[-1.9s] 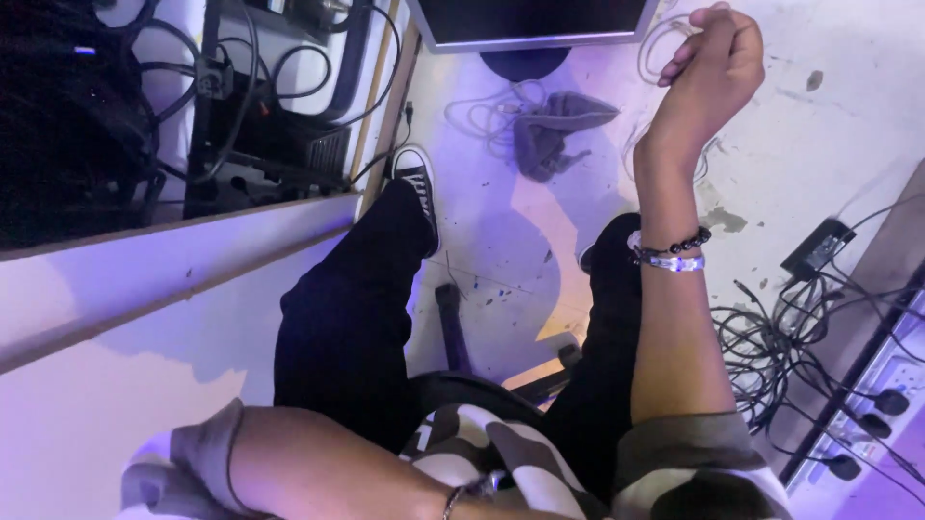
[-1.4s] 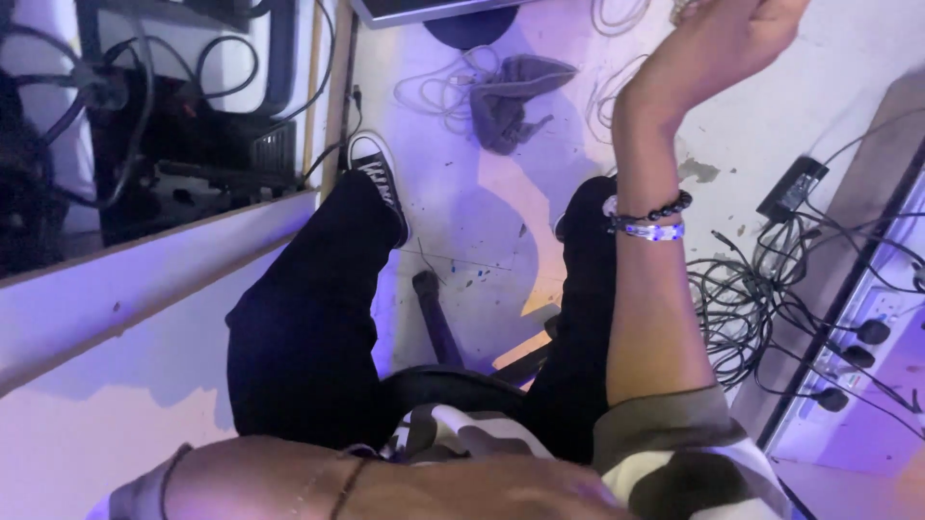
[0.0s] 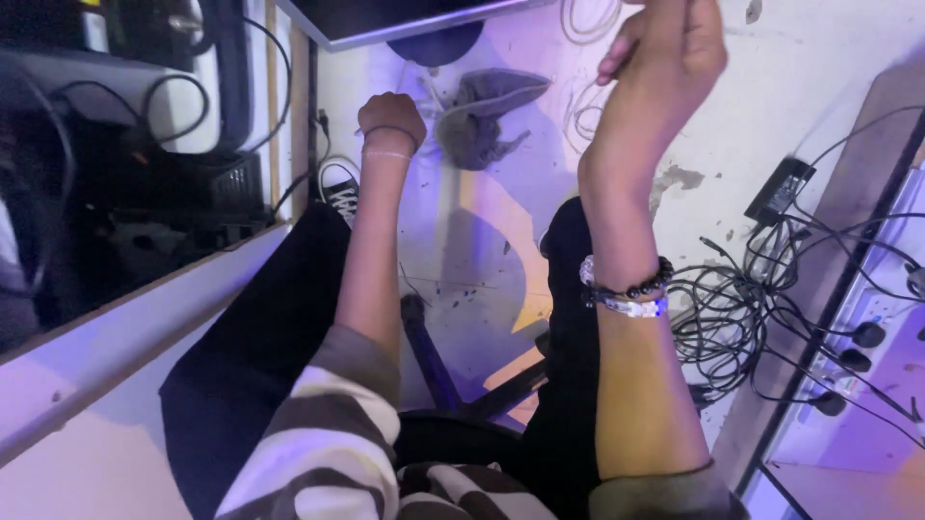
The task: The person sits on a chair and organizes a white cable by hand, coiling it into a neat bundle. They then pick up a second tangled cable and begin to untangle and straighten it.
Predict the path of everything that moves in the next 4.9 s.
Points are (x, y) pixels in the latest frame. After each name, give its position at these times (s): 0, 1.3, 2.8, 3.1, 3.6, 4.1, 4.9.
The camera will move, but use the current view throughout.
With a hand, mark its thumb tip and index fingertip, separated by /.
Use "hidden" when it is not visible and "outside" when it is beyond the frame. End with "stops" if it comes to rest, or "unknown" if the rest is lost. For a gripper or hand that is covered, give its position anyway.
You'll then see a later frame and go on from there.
white USB cable: (422, 110) (428, 277) (438, 131) (422, 127) (396, 81) (403, 74) (255, 30)
left hand: (414, 118)/(405, 116) outside (306, 47)/(343, 15) (395, 105)/(409, 86) (344, 34)/(365, 25) (360, 51)/(357, 47) outside
right hand: outside/(636, 28) (491, 8)/(450, 9) (416, 79)/(391, 64) (391, 134)/(360, 122) (420, 67)/(415, 70) (507, 28)/(504, 39) (817, 30)/(806, 37)

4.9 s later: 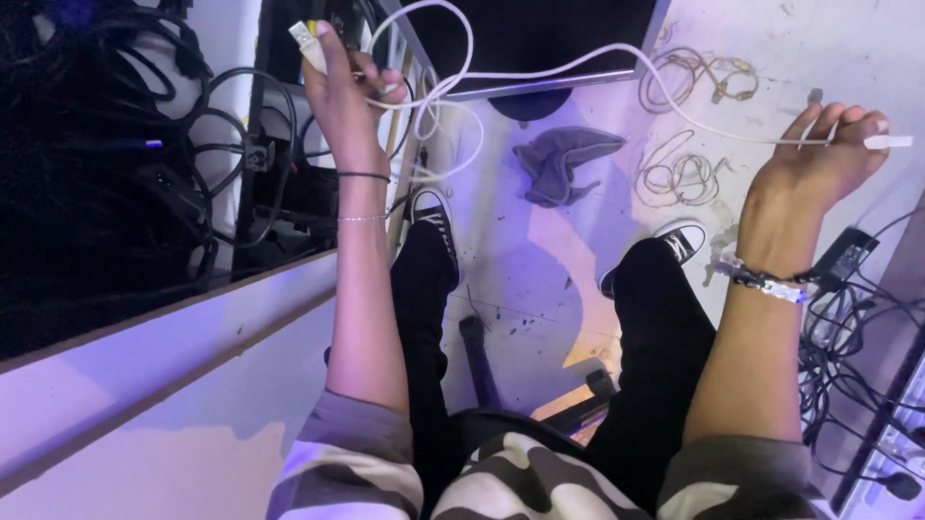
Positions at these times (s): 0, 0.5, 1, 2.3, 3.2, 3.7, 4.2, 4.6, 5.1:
white USB cable: (441, 90) (484, 64) (509, 76) (516, 76) (496, 86) (504, 138) (496, 132) (525, 108) (573, 114)
left hand: (318, 28)/(339, 28) (322, 30)/(340, 19) (435, 30)/(413, 42) (489, 79)/(493, 61) (403, 34)/(431, 70) (479, 59)/(513, 79) (457, 73)/(442, 44) (439, 49)/(441, 35) (527, 114)/(551, 83)
right hand: (875, 121)/(866, 126) (918, 113)/(922, 108) (889, 100)/(865, 104) (881, 82)/(865, 83) (913, 85)/(898, 82) (758, 60)/(801, 51) (526, 125)/(516, 106) (522, 140)/(511, 125) (541, 117)/(543, 114)

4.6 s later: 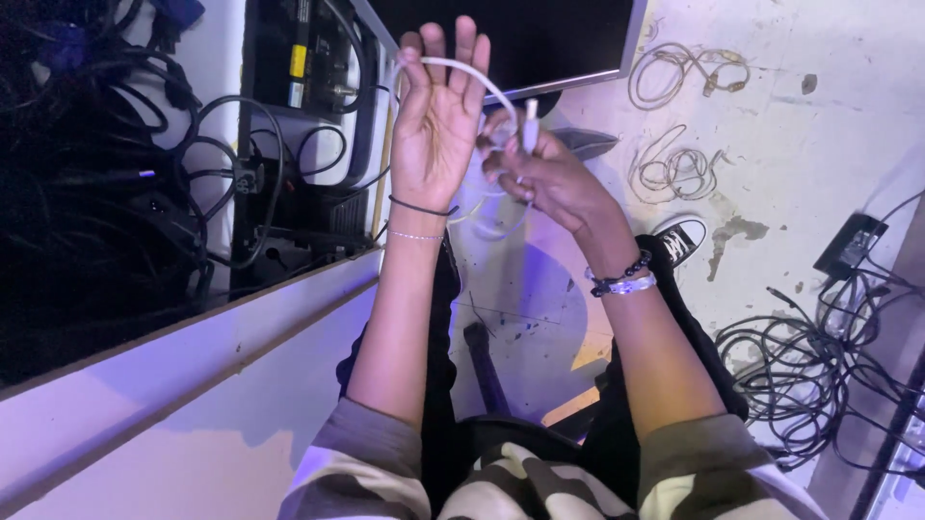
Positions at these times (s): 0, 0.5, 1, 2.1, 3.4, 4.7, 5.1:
white USB cable: (503, 116) (554, 118) (517, 133) (519, 128) (539, 154) (549, 152) (562, 113)
left hand: (415, 65)/(415, 52) (510, 121)/(530, 90) (467, 121)/(498, 91) (516, 106)/(514, 101) (465, 115)/(457, 114) (364, 106)/(361, 97) (487, 171)/(469, 131)
right hand: (503, 146)/(492, 133) (523, 123)/(525, 120) (537, 112)/(526, 107) (521, 107)/(543, 107) (687, 73)/(674, 95) (738, 42)/(683, 71) (598, 66)/(583, 101)

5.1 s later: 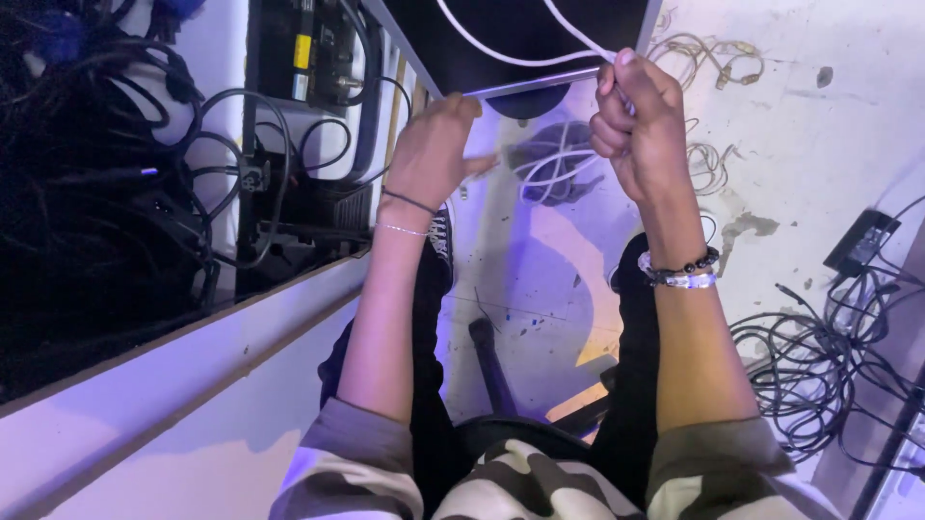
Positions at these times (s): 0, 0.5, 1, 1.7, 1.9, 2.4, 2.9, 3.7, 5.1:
white USB cable: (581, 108) (551, 121) (548, 129) (491, 144) (482, 146) (476, 140) (475, 123) (422, 140) (478, 115)
left hand: (497, 167)/(480, 125) (542, 148)/(500, 129) (545, 139)/(522, 145) (502, 85)/(491, 111) (496, 89)/(473, 76) (497, 112)/(502, 139) (480, 122)/(481, 123) (352, 90)/(388, 104) (516, 133)/(464, 105)
right hand: (621, 59)/(604, 96) (589, 92)/(594, 130) (583, 71)/(581, 106) (517, 118)/(515, 158) (493, 136)/(495, 167) (490, 128)/(475, 146) (491, 120)/(479, 127) (491, 129)/(444, 223) (473, 127)/(472, 133)

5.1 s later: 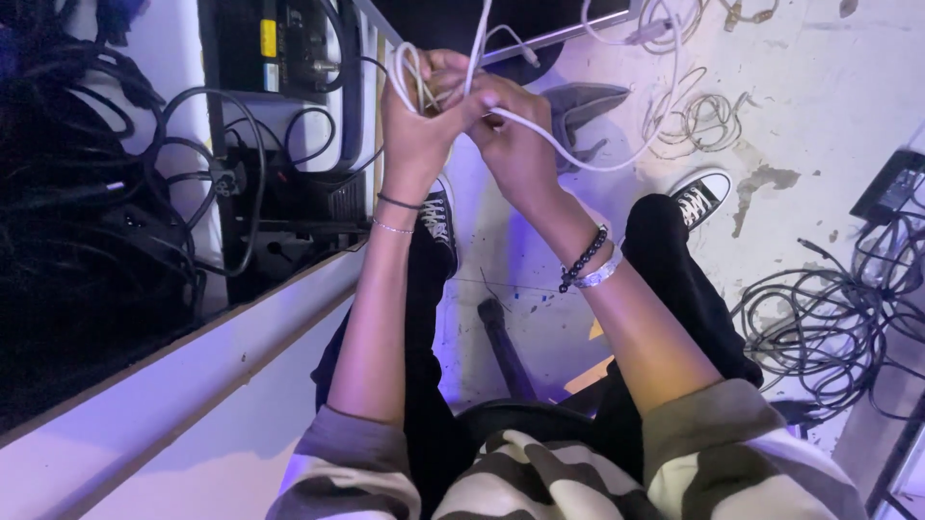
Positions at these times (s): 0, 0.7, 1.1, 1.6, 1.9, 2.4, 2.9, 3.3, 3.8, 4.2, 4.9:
white USB cable: (455, 90) (460, 88) (413, 82) (425, 95) (397, 81) (441, 94) (355, 99) (350, 104) (403, 98) (460, 104) (479, 120)
left hand: (499, 105)/(440, 79) (478, 71)/(460, 111) (419, 50)/(436, 91) (464, 70)/(428, 101) (421, 47)/(389, 78) (456, 57)/(448, 77) (310, 31)/(337, 75) (310, 32)/(341, 92) (418, 35)/(387, 76) (515, 121)/(453, 67) (499, 155)/(503, 153)
right hand: (451, 103)/(452, 109) (470, 113)/(481, 137) (456, 100)/(481, 106) (494, 67)/(478, 90) (465, 94)/(461, 130) (454, 147)/(459, 159) (464, 108)/(452, 121) (425, 158)/(403, 157) (502, 79)/(492, 90) (540, 58)/(450, 50) (540, 85)/(511, 29)

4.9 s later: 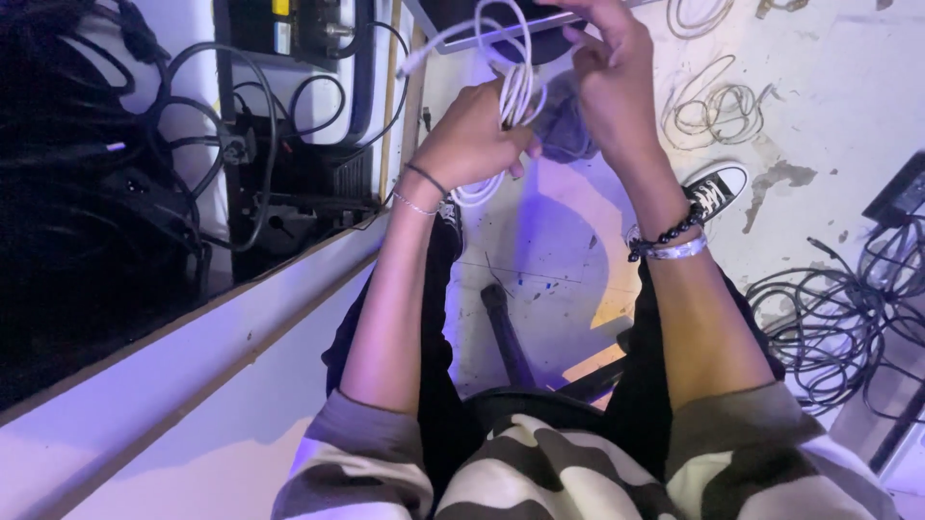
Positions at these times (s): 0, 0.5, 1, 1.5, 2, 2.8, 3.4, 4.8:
white USB cable: (509, 98) (449, 74) (426, 65) (430, 77) (384, 88) (446, 71) (475, 56) (510, 95)
left hand: (526, 138)/(532, 135) (499, 81)/(479, 68) (445, 9)/(416, 7) (479, 51)/(431, 70) (372, 1)/(365, 36) (467, 4)/(450, 53) (511, 46)/(480, 43) (498, 81)/(520, 65)
right hand: (576, 64)/outside (494, 71)/(479, 27) (444, 152)/(430, 90) (433, 160)/(442, 133) (419, 153)/(446, 148) (446, 125)/(454, 73) (457, 145)/(456, 106) (513, 151)/(521, 126)

